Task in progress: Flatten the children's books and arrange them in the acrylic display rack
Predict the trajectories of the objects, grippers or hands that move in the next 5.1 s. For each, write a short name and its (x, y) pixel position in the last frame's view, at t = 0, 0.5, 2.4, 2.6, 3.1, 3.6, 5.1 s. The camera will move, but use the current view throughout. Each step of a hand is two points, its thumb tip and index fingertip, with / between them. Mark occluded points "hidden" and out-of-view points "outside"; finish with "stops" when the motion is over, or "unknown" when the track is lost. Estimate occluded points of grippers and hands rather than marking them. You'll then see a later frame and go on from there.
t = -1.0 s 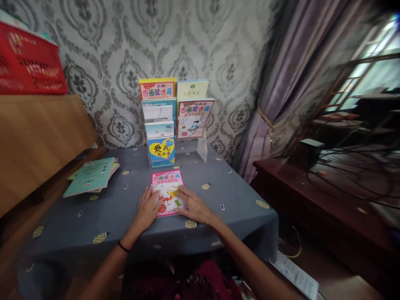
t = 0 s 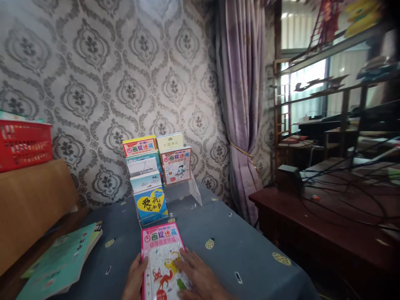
pink hidden-picture book with fox and tiger: (164, 263) (170, 246) (181, 241) (181, 239) (177, 247) (178, 236) (179, 160)
left hand: (151, 255)/(148, 249) (152, 237)/(154, 228) unknown
right hand: outside/(173, 263) (182, 230)/(178, 221) (187, 237)/(180, 237) (190, 238)/(182, 238) (193, 245)/(183, 243) (194, 230)/(188, 233) (187, 158)/(185, 155)

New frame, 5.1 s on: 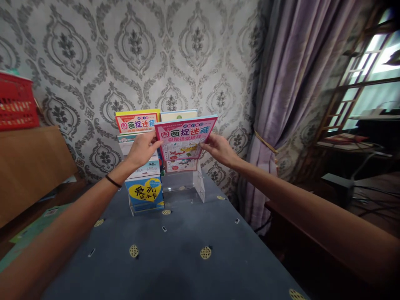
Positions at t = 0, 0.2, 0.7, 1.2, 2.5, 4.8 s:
left hand: (162, 141)/(163, 141) (165, 141)/(165, 142) (167, 143)/(168, 143) (167, 141)/(168, 142) (164, 145)/(166, 133) (151, 182)/(153, 170)

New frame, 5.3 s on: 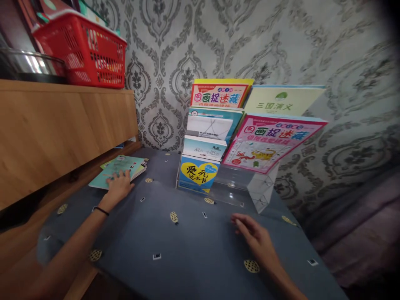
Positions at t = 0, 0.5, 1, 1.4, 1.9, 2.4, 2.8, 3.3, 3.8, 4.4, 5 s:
teal Journey to the West book: (118, 171) (116, 179) (154, 227) (159, 233) (169, 239) (180, 232) stops
left hand: (131, 181)/(128, 171) (123, 191)/(127, 179) (182, 258)/(183, 261) (174, 208)/(177, 203) (158, 203)/(155, 197) (164, 214)/(165, 208) (159, 217)/(166, 208) (163, 216)/(169, 208) (165, 215)/(176, 209) (183, 220)/(192, 212) (170, 216)/(173, 205)
right hand: (235, 219)/(231, 217) (202, 226)/(198, 226) (203, 228)/(196, 227) (195, 243)/(192, 232) (203, 252)/(196, 239) (193, 237)/(186, 222) (155, 234)/(163, 208) (164, 232)/(173, 210) (173, 230)/(187, 209) (184, 230)/(192, 210) (183, 230)/(192, 211)

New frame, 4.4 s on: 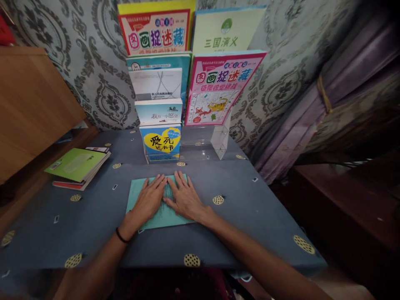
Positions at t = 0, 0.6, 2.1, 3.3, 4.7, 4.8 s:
teal Journey to the West book: (160, 201) (160, 201) (163, 196) (171, 208) stops
left hand: (160, 190)/(168, 180) (148, 192)/(149, 180) (160, 217)/(160, 214) (142, 202)/(142, 210) (152, 190)/(154, 182) (153, 192)/(156, 183)
right hand: (163, 198)/(167, 178) (163, 198)/(167, 179) (170, 183)/(170, 176) (180, 184)/(192, 192) (171, 187)/(172, 174) (171, 187)/(172, 174)

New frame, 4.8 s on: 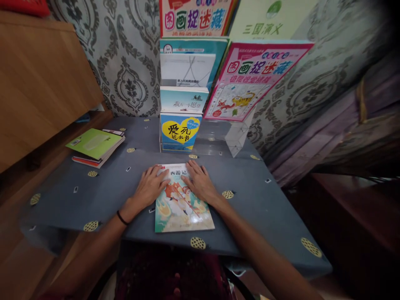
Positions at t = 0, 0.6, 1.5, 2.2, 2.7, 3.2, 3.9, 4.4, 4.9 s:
left hand: (165, 178)/(168, 170) (167, 181)/(170, 173) (158, 176)/(163, 171) (158, 176)/(162, 170) (170, 172)/(175, 171) (182, 171)/(189, 170) (182, 169)/(189, 166) (187, 174)/(193, 168) (193, 186)/(200, 183)
right hand: (182, 176)/(184, 164) (182, 176)/(183, 165) (161, 176)/(158, 167) (174, 178)/(177, 165) (182, 175)/(184, 164) (187, 189)/(188, 175) (188, 190)/(187, 175) (195, 175)/(189, 165) (194, 164)/(187, 159)

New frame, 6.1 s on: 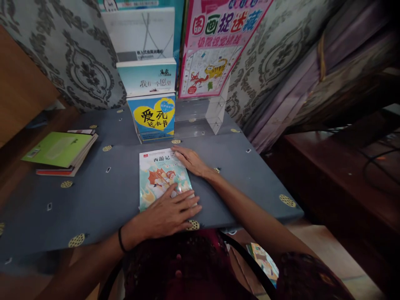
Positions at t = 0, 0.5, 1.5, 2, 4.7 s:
teal Journey to the West book: (164, 181) (164, 181) (164, 181) (164, 181) (168, 171)
left hand: (192, 224)/(201, 209) (173, 227)/(182, 209) (140, 207)/(147, 190) (142, 200)/(146, 186) unknown
right hand: (175, 153)/(168, 149) (174, 154)/(168, 150) (123, 210)/(126, 186) (170, 196)/(166, 179) (187, 166)/(183, 151)

